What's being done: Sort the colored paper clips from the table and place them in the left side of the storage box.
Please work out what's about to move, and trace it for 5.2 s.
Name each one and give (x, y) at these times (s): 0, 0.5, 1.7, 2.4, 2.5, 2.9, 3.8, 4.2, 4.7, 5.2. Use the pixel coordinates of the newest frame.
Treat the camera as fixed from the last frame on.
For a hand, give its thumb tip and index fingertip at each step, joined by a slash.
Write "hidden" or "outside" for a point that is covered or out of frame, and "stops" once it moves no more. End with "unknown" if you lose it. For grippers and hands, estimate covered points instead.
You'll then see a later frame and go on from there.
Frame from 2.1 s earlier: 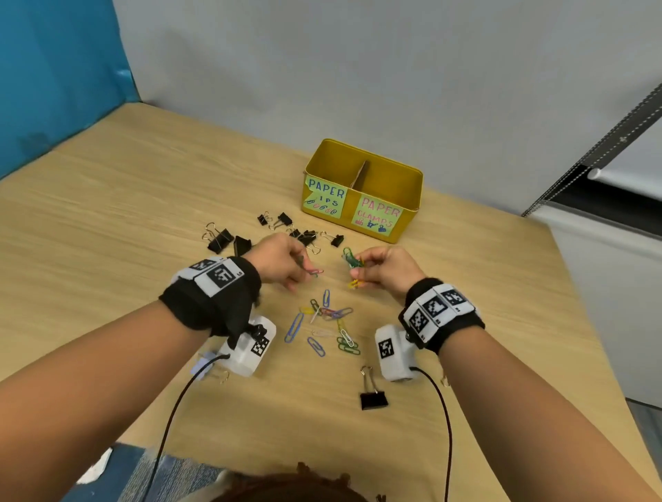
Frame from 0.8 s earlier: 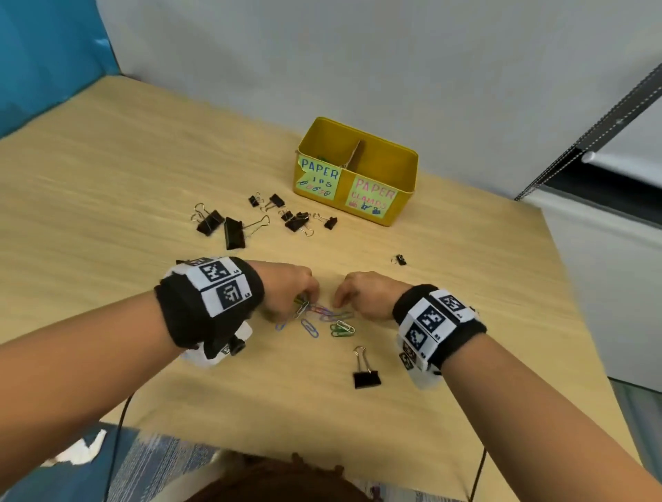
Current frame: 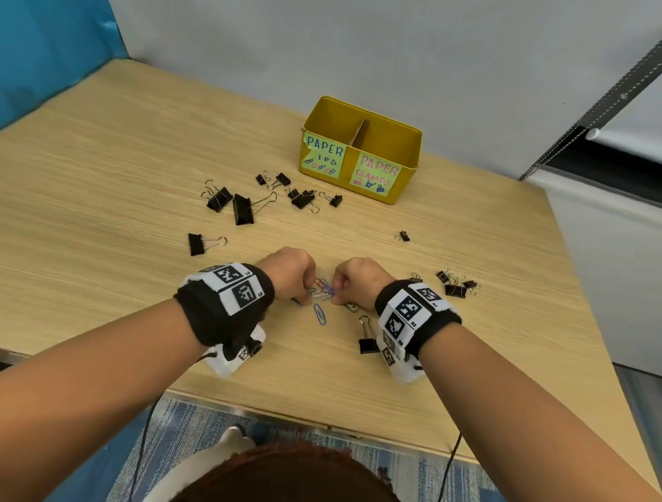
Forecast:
bunch of mostly blue paper clips: (318, 303) (295, 294) (301, 293) (319, 307) (318, 307) (332, 295) (334, 302) (349, 307) (335, 330) (334, 340)
bunch of mixed colored paper clips: (329, 291) (338, 275) (326, 244) (336, 293) (336, 297) (361, 301) (354, 308) (374, 293) (373, 281) (372, 282)
left hand: (311, 301)/(311, 289) (314, 279)/(314, 269) (290, 299)/(309, 268) (312, 305)/(313, 298) (313, 305)/(313, 298) (331, 298)/(337, 284) (333, 308)/(333, 299) (349, 312)/(349, 302) (327, 326)/(331, 322) (328, 338)/(325, 334)
right hand: (332, 299)/(335, 290) (337, 276)/(343, 268) (327, 295)/(327, 264) (334, 305)/(328, 289) (336, 303)/(328, 292) (363, 299)/(353, 294) (356, 302)/(349, 295) (370, 293)/(368, 284) (363, 282)/(363, 275) (363, 283)/(363, 276)

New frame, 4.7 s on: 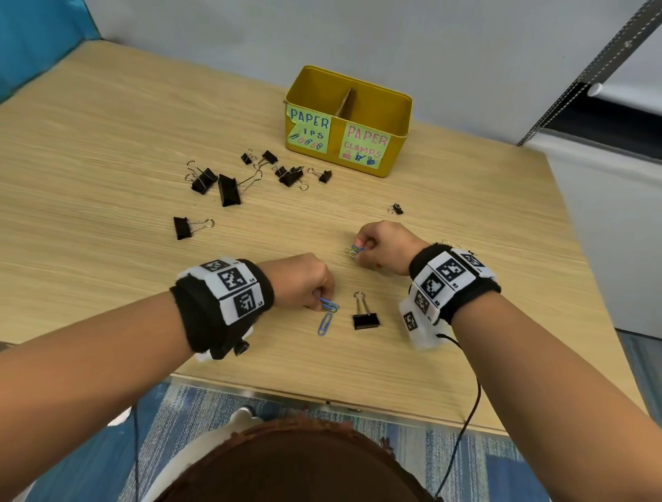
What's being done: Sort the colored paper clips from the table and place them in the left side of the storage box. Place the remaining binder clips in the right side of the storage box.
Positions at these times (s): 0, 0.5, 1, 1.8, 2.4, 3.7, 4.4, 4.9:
bunch of mostly blue paper clips: (328, 306) (327, 316) (327, 323) (314, 278) (306, 60) hidden hidden hidden
bunch of mixed colored paper clips: (355, 249) (355, 250) (352, 254) (347, 244) (335, 57) hidden hidden hidden
cluster of small black binder clips: (290, 176) (290, 176) (290, 176) (290, 176) (290, 176) (301, 182) (335, 102) (350, 101)
small black binder clip: (269, 157) (269, 157) (269, 157) (269, 157) (269, 157) (269, 157) (275, 169) (280, 180)
left hand: (320, 303)/(324, 299) (321, 314)/(318, 310) (331, 339)/(322, 318) (310, 279)/(302, 284) (307, 65)/(301, 70) (267, 158)/(286, 155) (270, 189)/(278, 170) (266, 182)/(293, 159)
right hand: (355, 257)/(355, 250) (356, 258)/(355, 251) (351, 261)/(351, 254) (350, 253)/(348, 248) (328, 72)/(329, 58) (303, 187)/(291, 178) (329, 111)/(322, 91) (346, 108)/(343, 86)

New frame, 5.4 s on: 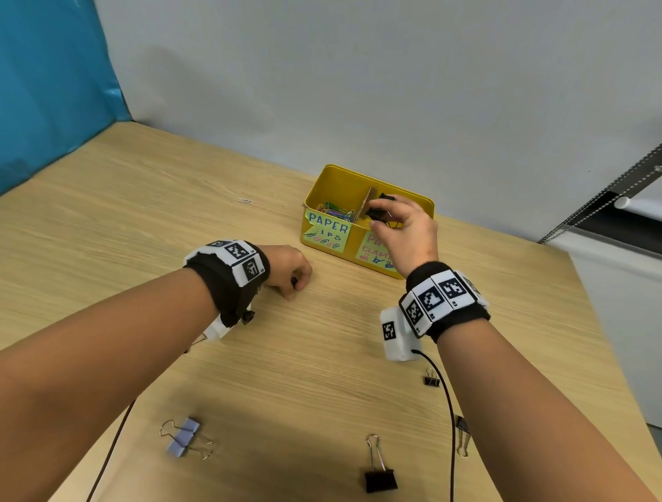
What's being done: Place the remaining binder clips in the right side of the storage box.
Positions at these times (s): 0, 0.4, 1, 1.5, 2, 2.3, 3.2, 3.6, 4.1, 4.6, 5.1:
small black binder clip: (294, 281) (286, 275) (394, 206) hidden hidden hidden hidden hidden hidden hidden hidden
large black binder clip: (231, 294) (231, 294) (231, 294) (231, 294) (235, 302) (324, 303) hidden hidden hidden hidden hidden
black binder clip: (179, 346) (179, 346) (179, 346) (179, 346) (198, 335) (263, 307) hidden hidden hidden hidden hidden
light blue binder clip: (184, 437) (184, 437) (184, 437) (184, 437) (184, 437) (184, 437) (184, 437) (180, 438) (329, 412) (450, 392) (419, 372)
black binder clip with long handles: (380, 480) (380, 480) (380, 480) (380, 480) (380, 480) (380, 480) (380, 480) (380, 480) (377, 439) (511, 379) (460, 372)
left hand: (292, 295)/(298, 289) (281, 281)/(296, 281) (391, 207)/(405, 198) (186, 333)/(208, 273) (198, 352)/(199, 332) (264, 322)/(264, 306) (377, 256)/(377, 229) (190, 473)/(188, 419) (286, 433)/(287, 409) (456, 408)/(457, 373) (408, 376)/(424, 366)
right hand: (374, 221)/(371, 199) (378, 219)/(378, 198) (425, 228)/(419, 200) (269, 290)/(260, 252) (238, 326)/(222, 294) (316, 326)/(310, 291) (440, 224)/(413, 217) (352, 452)/(356, 412) (386, 473)/(381, 445) (507, 382)/(505, 354) (465, 382)/(452, 359)

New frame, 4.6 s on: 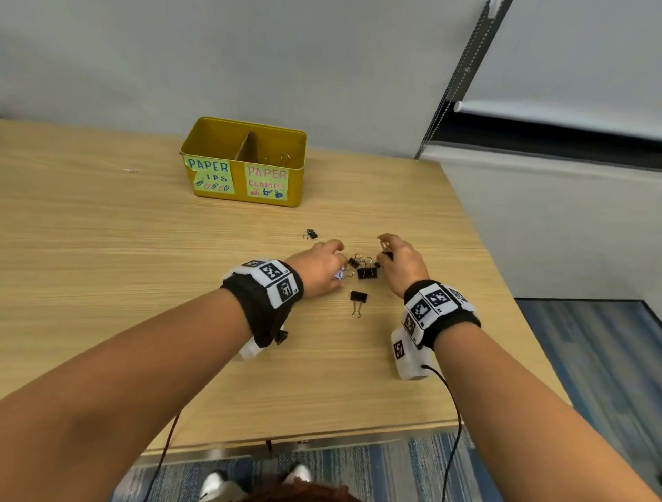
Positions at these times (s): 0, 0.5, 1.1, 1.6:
light blue binder clip: (339, 274) (317, 270) (314, 245) (265, 206)
black binder clip with long handles: (387, 254) (355, 265) (353, 255) (308, 137)
left hand: (344, 283)/(346, 261) (308, 275)/(323, 267) (304, 246)/(319, 237) (266, 214)/(273, 209)
right hand: (380, 254)/(379, 237) (357, 269)/(347, 257) (347, 259)/(345, 254) (295, 140)/(293, 133)

